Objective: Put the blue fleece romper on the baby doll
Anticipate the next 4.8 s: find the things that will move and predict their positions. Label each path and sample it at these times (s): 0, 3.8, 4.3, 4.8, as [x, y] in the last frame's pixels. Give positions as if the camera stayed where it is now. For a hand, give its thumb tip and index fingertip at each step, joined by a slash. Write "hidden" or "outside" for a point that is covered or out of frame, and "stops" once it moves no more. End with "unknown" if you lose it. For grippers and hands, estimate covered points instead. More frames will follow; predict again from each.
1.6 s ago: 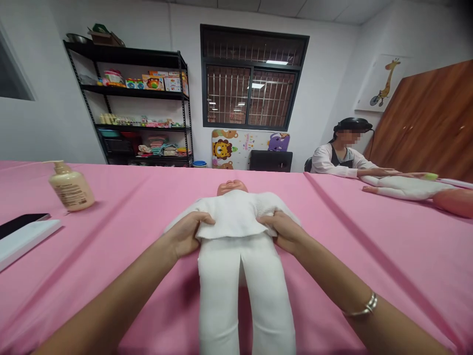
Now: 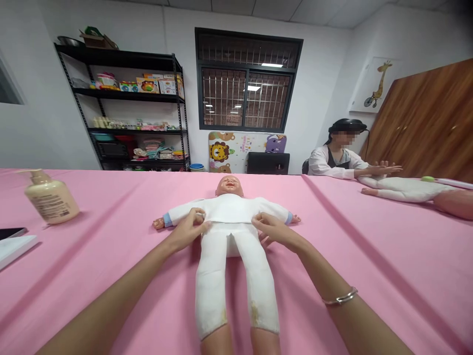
blue fleece romper: hidden hidden outside [233, 305]

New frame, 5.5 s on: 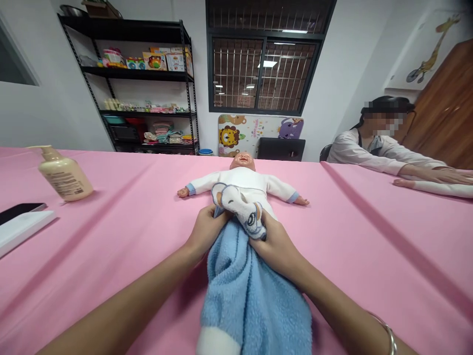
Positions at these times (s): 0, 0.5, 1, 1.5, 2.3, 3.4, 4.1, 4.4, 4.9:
blue fleece romper: [246, 276] [242, 272] [253, 250] [240, 260] [236, 268] [235, 260] [247, 247] [249, 245] [240, 261]
left hand: [236, 209]/[233, 216] [235, 203]/[232, 201] [241, 227]/[242, 232] [220, 194]/[226, 199] [234, 205]/[238, 209] [222, 205]/[223, 204] [244, 240]/[234, 252] [248, 225]/[237, 211] [239, 229]/[244, 230]
right hand: [253, 234]/[241, 206] [249, 247]/[238, 218] [256, 226]/[253, 210] [259, 248]/[246, 218] [246, 266]/[234, 223] [241, 244]/[229, 222] [266, 204]/[262, 199] [281, 194]/[260, 197] [259, 225]/[262, 204]

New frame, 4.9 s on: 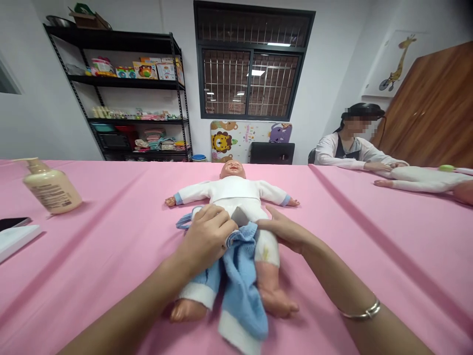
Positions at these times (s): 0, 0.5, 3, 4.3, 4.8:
blue fleece romper: [233, 264] [240, 281] [241, 235] [241, 238] [244, 232]
left hand: [231, 233]/[235, 234] [247, 253]/[248, 267] [220, 214]/[216, 205] [217, 208]/[218, 207] [209, 200]/[213, 206]

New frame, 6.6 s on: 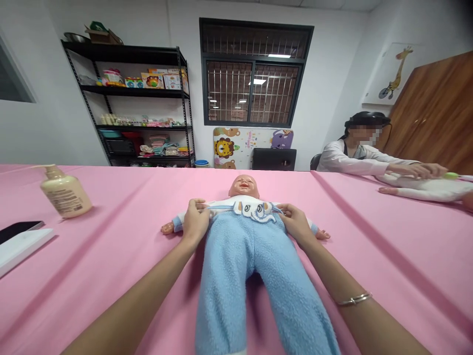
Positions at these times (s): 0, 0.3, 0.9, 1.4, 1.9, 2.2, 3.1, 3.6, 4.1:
baby doll in white shirt with blue cuffs: [245, 212] [245, 212] [245, 212] [243, 217] [240, 217] [239, 214] [232, 215] [237, 219] [240, 216]
blue fleece romper: [251, 266] [254, 266] [249, 267] [245, 268] [243, 267] [247, 265] [243, 267] stops
left hand: [206, 211]/[204, 202] [229, 214]/[228, 218] unknown
right hand: [272, 212]/[274, 209] [277, 206]/[280, 200] [201, 199]/[199, 194] [181, 215]/[174, 210] [221, 199]/[214, 198] [213, 186]/[218, 194] unknown

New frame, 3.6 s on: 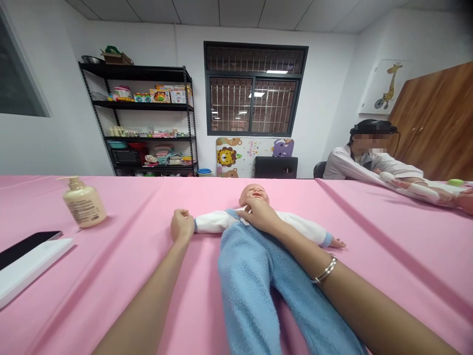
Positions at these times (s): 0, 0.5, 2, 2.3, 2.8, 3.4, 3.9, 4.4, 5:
blue fleece romper: [260, 276] [261, 273] [261, 268] [263, 269] [271, 274] [268, 269] [275, 273] [275, 273] [272, 270]
left hand: [191, 219]/[188, 213] [229, 217]/[234, 209] unknown
right hand: [239, 213]/[241, 209] [262, 224]/[260, 220] [265, 223]/[262, 221] [279, 216]/[285, 226] [288, 213]/[290, 209] [309, 233]/[304, 218] [303, 206]/[337, 181] [294, 211]/[290, 190] [292, 212]/[284, 211]

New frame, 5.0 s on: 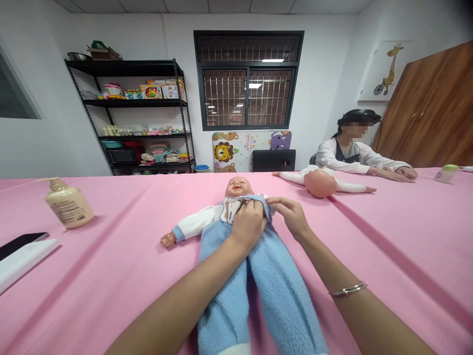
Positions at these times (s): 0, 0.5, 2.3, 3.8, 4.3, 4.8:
blue fleece romper: [251, 264] [250, 259] [252, 261] [244, 264] [246, 250] [244, 250]
left hand: [264, 215]/[262, 204] [268, 217]/[270, 209] [262, 209]/[259, 193] [208, 236]/[211, 238] [219, 230]/[220, 226] unknown
right hand: [272, 206]/[265, 205] [274, 200]/[272, 205] [279, 198]/[275, 193] [273, 235]/[272, 236] [266, 211]/[264, 209] [261, 209]/[259, 212]

